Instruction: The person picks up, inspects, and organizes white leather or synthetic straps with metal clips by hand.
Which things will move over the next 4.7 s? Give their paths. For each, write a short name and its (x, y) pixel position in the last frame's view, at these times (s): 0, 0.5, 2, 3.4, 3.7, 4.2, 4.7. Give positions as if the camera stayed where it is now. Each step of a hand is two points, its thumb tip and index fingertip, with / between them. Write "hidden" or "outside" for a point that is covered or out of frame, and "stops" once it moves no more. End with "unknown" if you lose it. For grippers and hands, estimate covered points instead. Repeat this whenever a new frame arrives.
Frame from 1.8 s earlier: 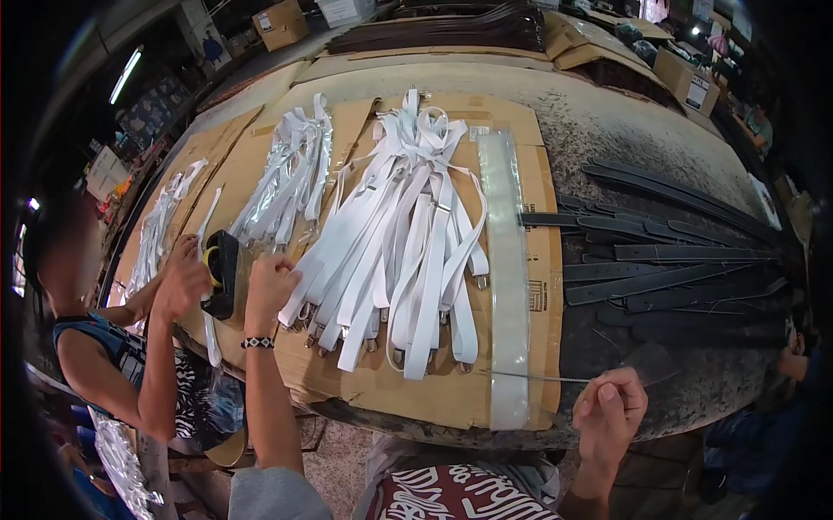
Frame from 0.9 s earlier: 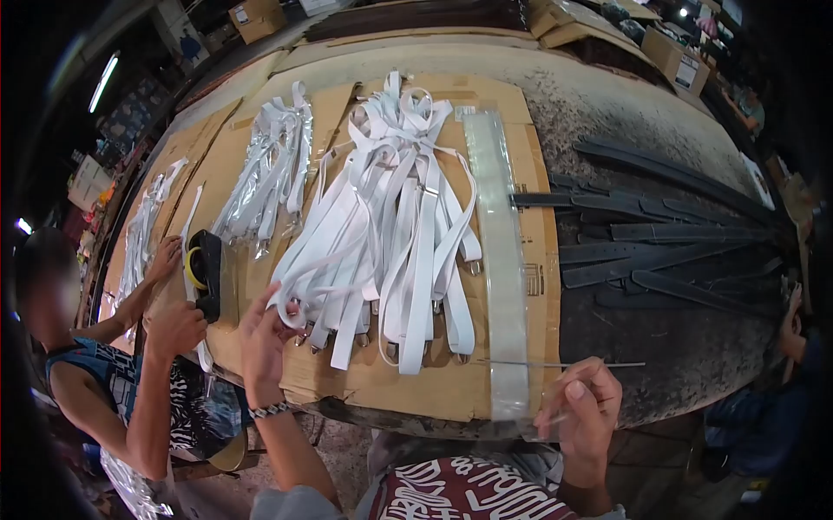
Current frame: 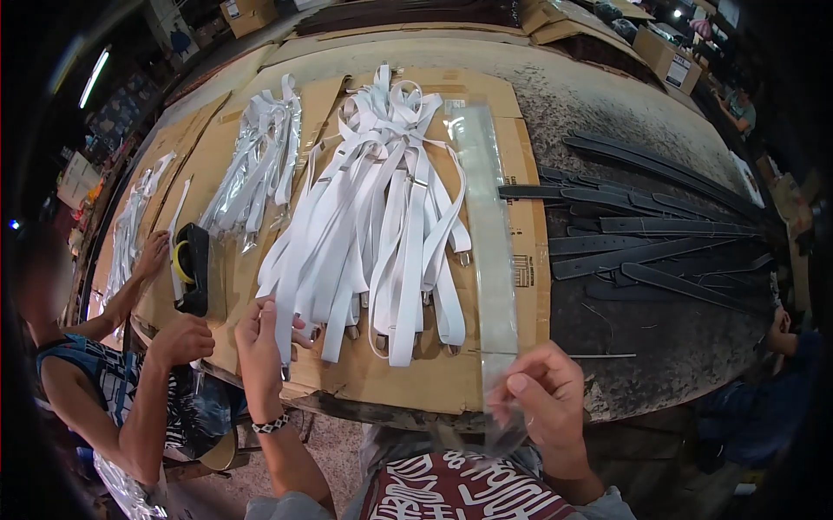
white suspenders with metal clips: (336, 186) (328, 206) (345, 216) (344, 216) (342, 216) (337, 220) (327, 220)
clear plastic sleeve: (479, 429) (386, 411) (405, 419) (397, 412) (395, 411) (379, 408) (382, 413)
left hand: (270, 302)/(284, 300) (322, 338)/(332, 311) (349, 387)/(362, 349) (376, 370)/(379, 366) (374, 367)/(377, 371) (353, 361)/(357, 358) (311, 348)/(310, 318)
right hand: (516, 376)/(512, 371) (415, 366)/(409, 382) (390, 370)/(397, 388) (378, 356)/(398, 377) (381, 354)/(396, 379) (372, 374)/(375, 376) (384, 378)/(387, 375)

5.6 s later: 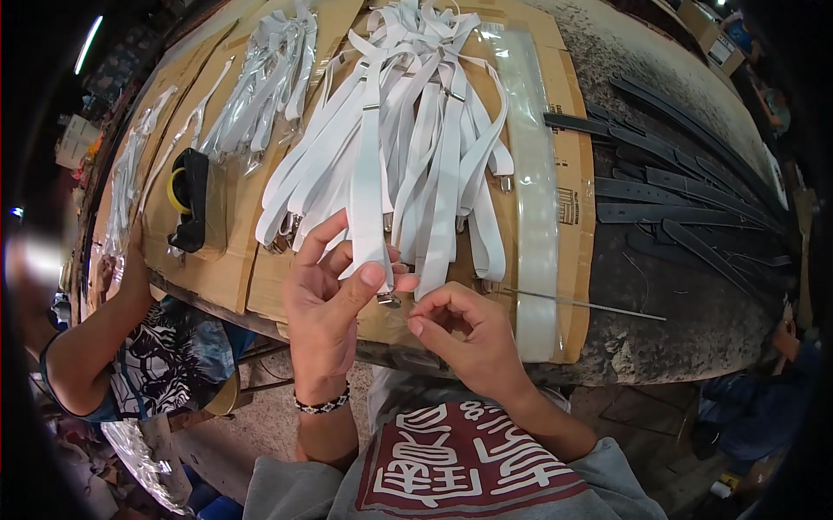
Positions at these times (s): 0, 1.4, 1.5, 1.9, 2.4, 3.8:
white suspenders with metal clips: (370, 121) (390, 117) (391, 117) (388, 118) (389, 117) (381, 164)
clear plastic sleeve: (411, 364) (416, 368) (415, 367) (428, 371) (419, 381) (427, 459)
left hand: (382, 264)/(356, 213) (392, 268)/(397, 254) (389, 267)/(398, 252) (399, 265)/(406, 255) (386, 249)/(408, 238) (357, 91)/(393, 92)
right hand: (416, 322)/(419, 318) (411, 323)/(413, 317) (415, 320)/(414, 316) (426, 315)/(421, 297) (419, 324)/(414, 326) (462, 436)/(431, 414)

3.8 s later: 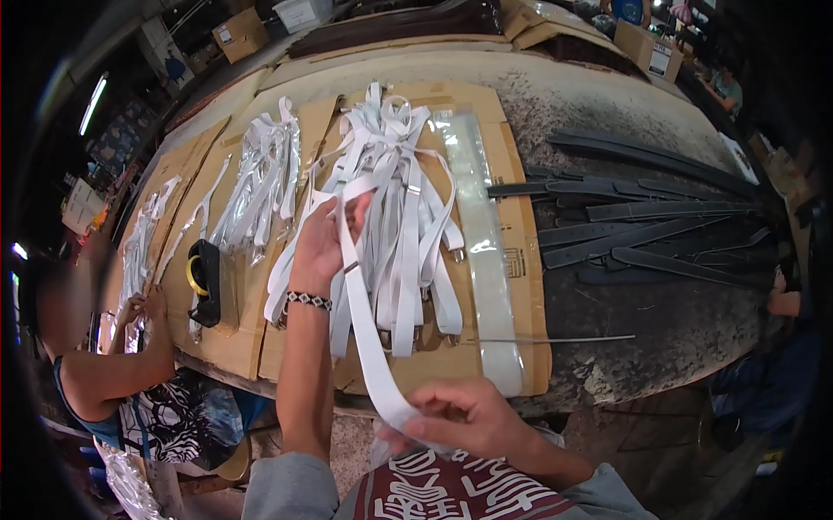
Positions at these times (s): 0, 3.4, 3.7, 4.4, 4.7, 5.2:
white suspenders with metal clips: (349, 253) hidden hidden hidden hidden (141, 4)
clear plastic sleeve: (391, 448) hidden hidden (112, 320) hidden hidden

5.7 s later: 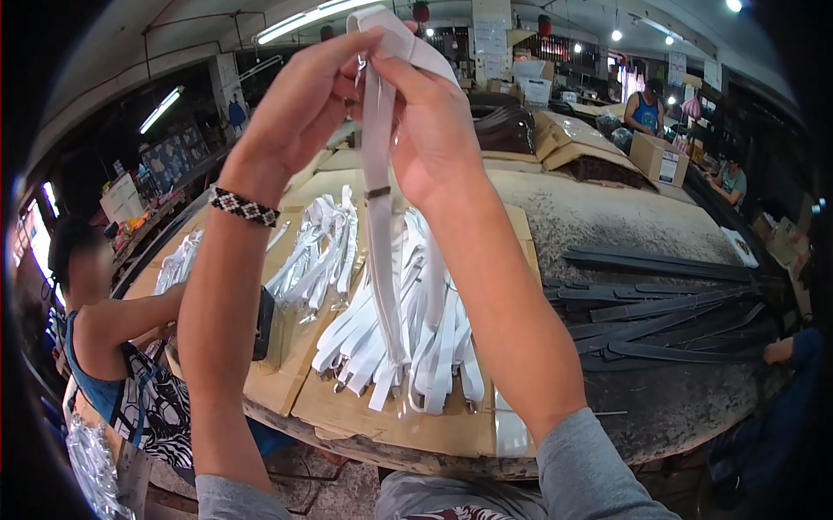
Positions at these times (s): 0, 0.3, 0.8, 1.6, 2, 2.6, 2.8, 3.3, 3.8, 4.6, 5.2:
white suspenders with metal clips: (375, 162) (380, 214) (353, 245) (413, 289) (430, 295) (443, 305) (440, 302) (436, 304) stops
clear plastic sleeve: (381, 240) (392, 266) (363, 268) (375, 366) stops
clear plastic sleeve: hidden hidden hidden hidden hidden hidden (506, 331) (505, 341) (511, 334) (464, 396) (508, 370)
thin metal rod: (599, 413) (599, 413) (599, 413) (599, 413) (599, 413) (599, 413) (599, 413) (599, 413) (539, 359) (551, 391) (549, 388)
left hand: (368, 38)/(400, 40) (382, 71)/(403, 66) (343, 18)/(360, 19) (386, 231)/(393, 227) (383, 258)/(383, 261) (454, 420)/(457, 416) (447, 405)/(450, 405) (442, 397)/(456, 399) (444, 390)/(458, 398) (452, 388)/(454, 380) (450, 408)/(451, 402)
right hand: (383, 52)/(366, 52) (405, 49)/(375, 50) (413, 191)/(391, 186) (459, 447)/(441, 451) (462, 438)/(442, 442) (462, 434)/(468, 428) (499, 380)/(502, 386) (518, 347)/(528, 349) (533, 328)/(532, 326) (441, 451)/(438, 438) (597, 313)/(586, 308)

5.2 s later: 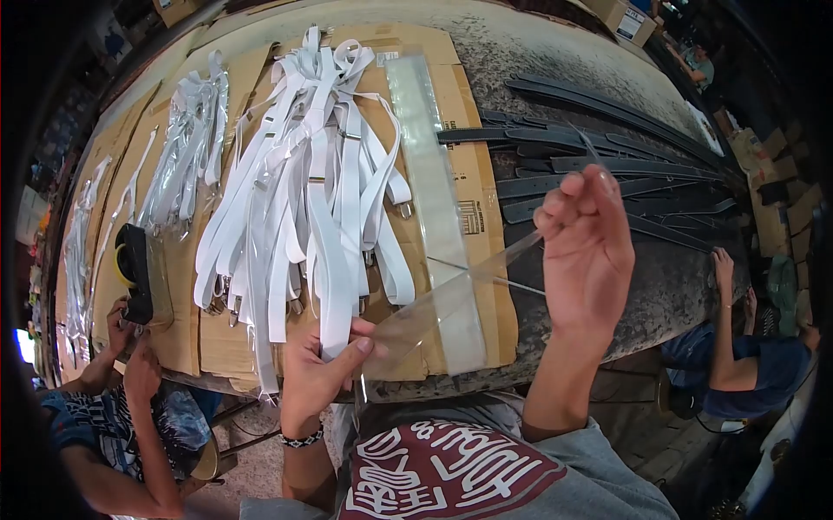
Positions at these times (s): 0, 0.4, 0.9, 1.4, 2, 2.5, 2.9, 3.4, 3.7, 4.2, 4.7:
clear plastic sleeve: (449, 296) (383, 345) (370, 360) (368, 367) (370, 377) (379, 381) (371, 397) (371, 399) (374, 395) (376, 392) (365, 395)
left hand: (368, 341)/(368, 327) (336, 321)/(356, 306) (351, 322)/(350, 322) (347, 318)/(348, 325) (350, 319)/(354, 319) (297, 311)/(282, 244) (313, 301)/(293, 235) (335, 303)/(314, 235) (352, 299)/(330, 232) (350, 297)/(330, 239) (356, 300)/(338, 247)
right hand: (608, 186)/(587, 173) (404, 339)/(399, 347) (377, 351)/(372, 361) (368, 333)/(365, 356) (366, 333)/(368, 352) (376, 345)/(376, 360) (380, 349)/(366, 344) (379, 351)/(366, 340) (373, 357)/(366, 348) stops

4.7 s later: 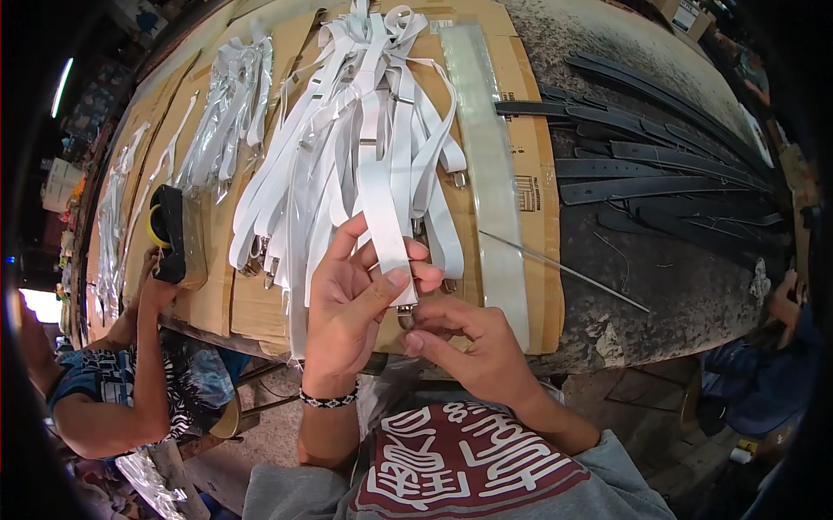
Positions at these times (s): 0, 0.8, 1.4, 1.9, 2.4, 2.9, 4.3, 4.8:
white suspenders with metal clips: (367, 144) (367, 148) (364, 148) (365, 148) (365, 148) (363, 149) (383, 132) (392, 123)
clear plastic sleeve: (295, 247) (295, 247) (295, 247) (295, 247) (295, 247) (295, 247) (295, 247) (301, 269)
clear plastic sleeve: (401, 374) (404, 376) (402, 378) (404, 378) (403, 378) (408, 376) (407, 411) (427, 412)
left hand: (402, 270)/(386, 212) (384, 266)/(368, 206) (401, 277)/(384, 216) (399, 278)/(381, 217) (409, 280)/(393, 224) (409, 288)/(408, 250) (349, 92)/(328, 93) (351, 67)/(344, 71)
right hand: (414, 339)/(410, 323) (410, 344)/(409, 331) (412, 344)/(414, 329) (412, 344)/(413, 324) (411, 345)/(415, 318) (413, 332)/(414, 310) (430, 336)/(424, 340) (439, 343)/(442, 347)

